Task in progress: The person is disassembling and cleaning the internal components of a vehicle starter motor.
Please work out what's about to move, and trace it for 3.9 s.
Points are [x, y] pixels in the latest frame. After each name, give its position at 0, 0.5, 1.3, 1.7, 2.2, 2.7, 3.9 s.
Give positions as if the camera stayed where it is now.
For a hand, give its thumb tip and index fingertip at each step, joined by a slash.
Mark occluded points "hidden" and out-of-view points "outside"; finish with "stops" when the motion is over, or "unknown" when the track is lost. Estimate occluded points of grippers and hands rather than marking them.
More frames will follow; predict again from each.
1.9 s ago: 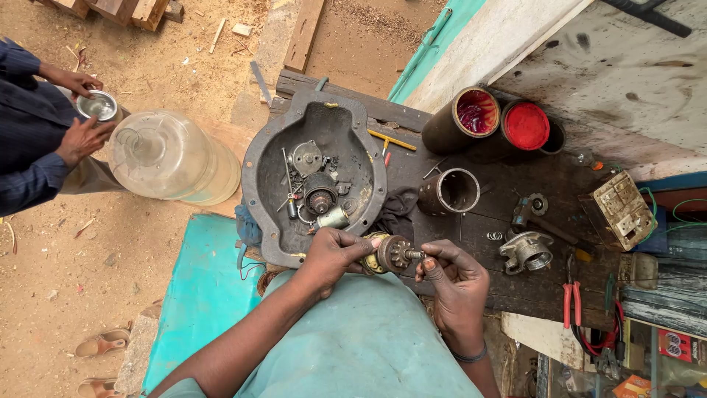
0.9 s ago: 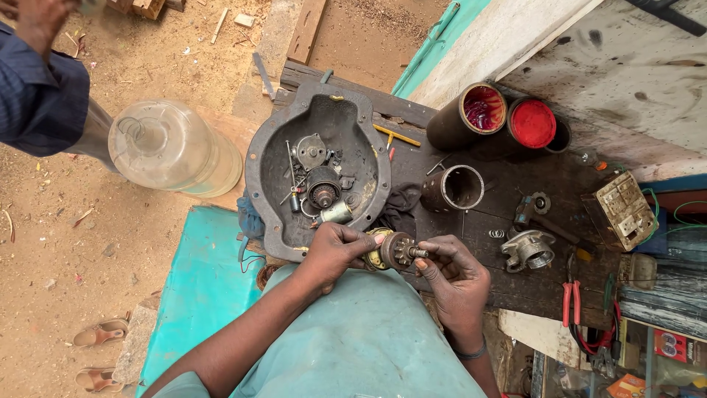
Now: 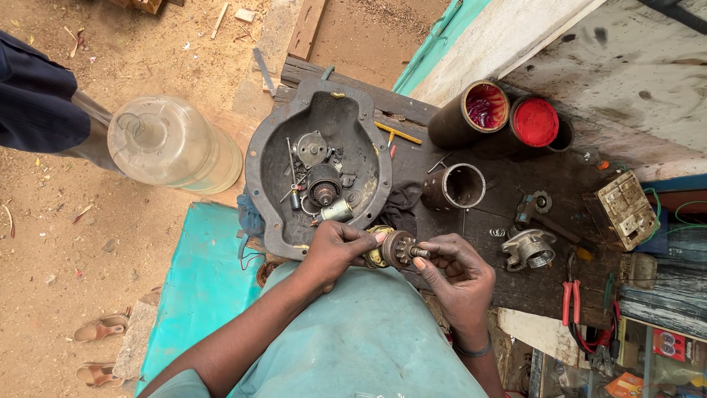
starter drive pinion gear assembly: [395, 249] [394, 247] [392, 248] [393, 248] [393, 249] [395, 252] [416, 245]
left hand: [381, 237]/[381, 244] [379, 237]/[380, 244] [378, 238]/[377, 245] [379, 237]/[379, 244] [378, 237]/[377, 247] [378, 241]/[379, 247] [396, 241]/[403, 249]
right hand: [418, 261]/[424, 246] [433, 256]/[436, 251] [429, 257]/[430, 243] [424, 259]/[429, 247] [420, 256]/[427, 241] [417, 260]/[421, 249] [443, 250]/[438, 234]

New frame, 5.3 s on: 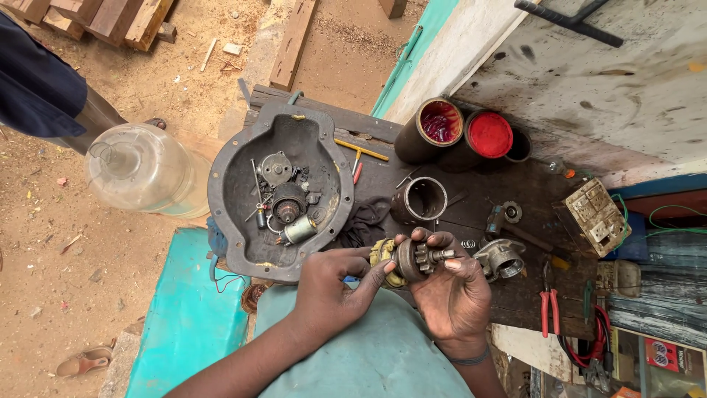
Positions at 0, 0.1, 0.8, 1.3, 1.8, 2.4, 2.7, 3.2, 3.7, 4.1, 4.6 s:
starter drive pinion gear assembly: [410, 261] [411, 261] [402, 262] [397, 262] [390, 259] [409, 268] [414, 270] [420, 271] [423, 267] [421, 264] [417, 260]
left hand: [388, 268]/[377, 274] [387, 264]/[363, 281] [414, 279]/[411, 235] [409, 277]/[409, 243] [402, 266]/[404, 245] [418, 270]/[419, 245] [421, 270]/[420, 246] [425, 271]/[424, 247] [424, 270]/[430, 243] [427, 268]/[433, 242] [425, 263]/[430, 237]
right hand: [451, 264]/[432, 243] [455, 262]/[434, 241] [445, 258]/[427, 234] [426, 260]/[422, 234] [416, 263]/[415, 234] [420, 285]/[439, 243] [425, 289]/[443, 249] [426, 291]/[447, 256] [428, 290]/[448, 255] [427, 287]/[443, 252] [425, 280]/[439, 244]

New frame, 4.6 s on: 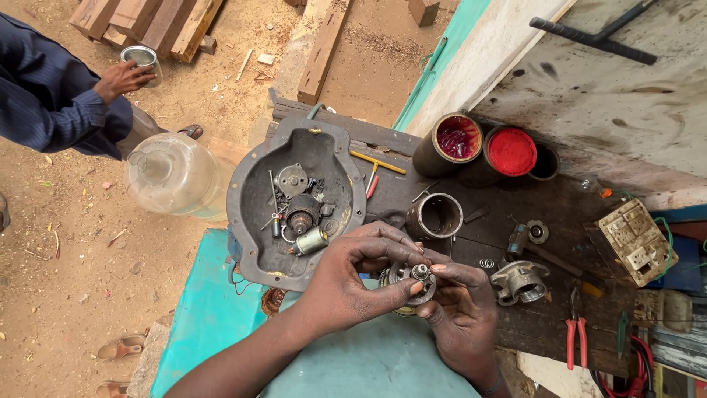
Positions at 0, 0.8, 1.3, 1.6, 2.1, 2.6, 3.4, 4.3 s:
starter drive pinion gear assembly: [411, 283] [412, 285] [411, 286] [420, 292] [440, 305] [458, 310] [457, 260] [438, 246]
left hand: [416, 289]/[424, 261] [406, 271]/[419, 259] [409, 268]/[424, 263] [415, 272]/[434, 271] [449, 317]/[454, 287] [445, 282]/[469, 248] [442, 247]/[459, 209] [432, 240]/[439, 208]
right hand: [421, 305]/[439, 267] [422, 302]/[437, 267] [422, 303]/[439, 267] [429, 310]/[447, 272] [450, 323]/[469, 282] [472, 323]/[479, 277] [489, 265]/[468, 227] [452, 254]/[446, 222]

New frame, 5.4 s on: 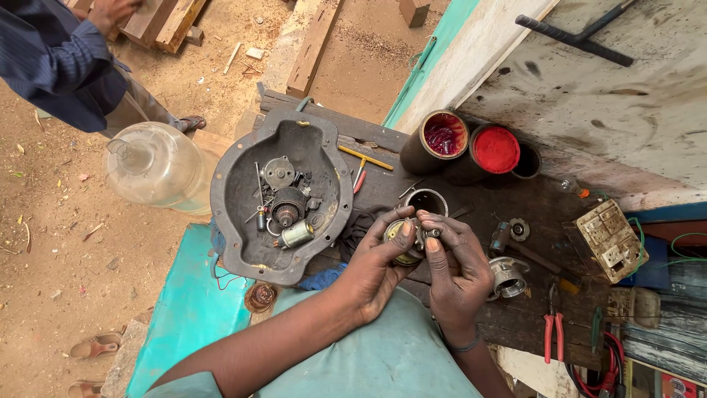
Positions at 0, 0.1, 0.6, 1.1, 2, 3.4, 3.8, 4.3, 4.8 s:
left hand: [407, 226]/[411, 211] [403, 227]/[407, 211] [398, 224]/[410, 216] [390, 218]/[411, 217] [395, 225]/[412, 215] [406, 243]/[410, 216] [406, 246]/[403, 211] [403, 251]/[405, 217] [405, 254]/[402, 224]
right hand: [429, 238]/[427, 222] [428, 237]/[426, 222] [427, 237]/[410, 213] [416, 235]/[401, 213] [417, 232]/[400, 212] [423, 240]/[413, 220] [419, 243]/[413, 224] [414, 251]/[408, 236] [413, 251]/[407, 236]

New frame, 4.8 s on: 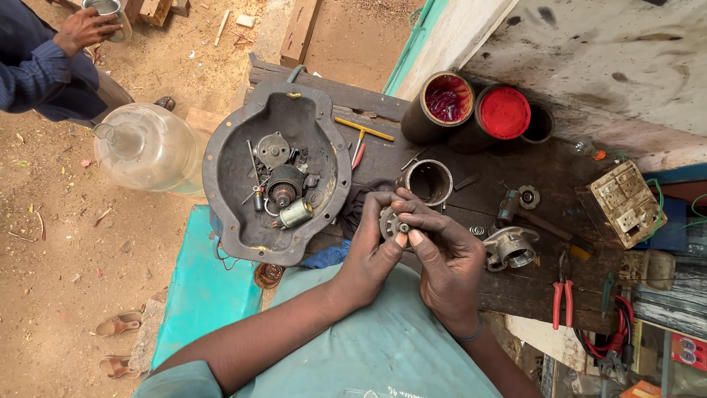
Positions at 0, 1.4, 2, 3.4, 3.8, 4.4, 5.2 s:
starter drive pinion gear assembly: [398, 226] [394, 250] [405, 260] stops
long thin metal rod: hidden [437, 221] [441, 225] [531, 266] [543, 283] [528, 258] [531, 266]
left hand: [402, 239]/[400, 204] [389, 249]/[403, 234] [403, 256]/[423, 246] [410, 257]/[427, 244] stops
right hand: [411, 235]/[405, 219] [443, 211]/[453, 213] [444, 232]/[449, 216] [482, 261]/[475, 257] [464, 263]/[463, 260] [455, 252]/[453, 252] [457, 253]/[454, 248]

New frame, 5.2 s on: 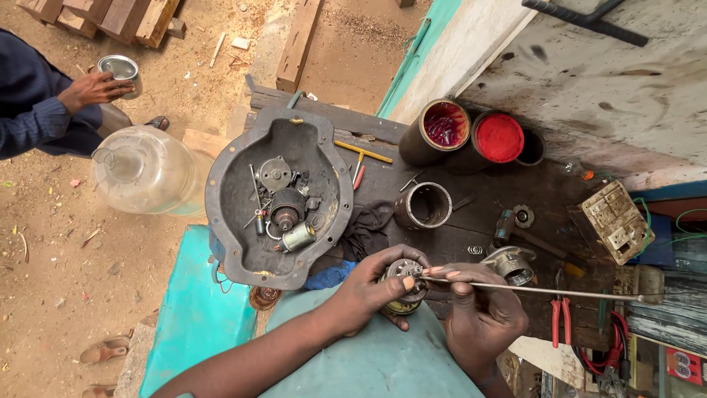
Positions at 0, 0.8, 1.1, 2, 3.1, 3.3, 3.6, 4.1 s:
starter drive pinion gear assembly: [404, 284] [401, 287] [403, 291] [405, 293] [408, 287] [414, 284] [427, 283] [421, 269]
long thin metal rod: [530, 290] [495, 260] [529, 275] [504, 354] [470, 296] [492, 287] [522, 279] [508, 280]
left hand: [411, 279]/[428, 270] [399, 274]/[422, 269] [407, 286]/[425, 271] [407, 299]/[428, 278] [427, 302]/[437, 271] [424, 301]/[427, 264] [415, 281]/[421, 260] [403, 252]/[412, 258]
right hand: [457, 276]/[453, 271] [437, 269]/[434, 268] [461, 269]/[455, 265] [446, 305]/[451, 298] [431, 289]/[435, 281] [443, 282]/[446, 278] [459, 285]/[457, 276] [447, 274]/[452, 268]

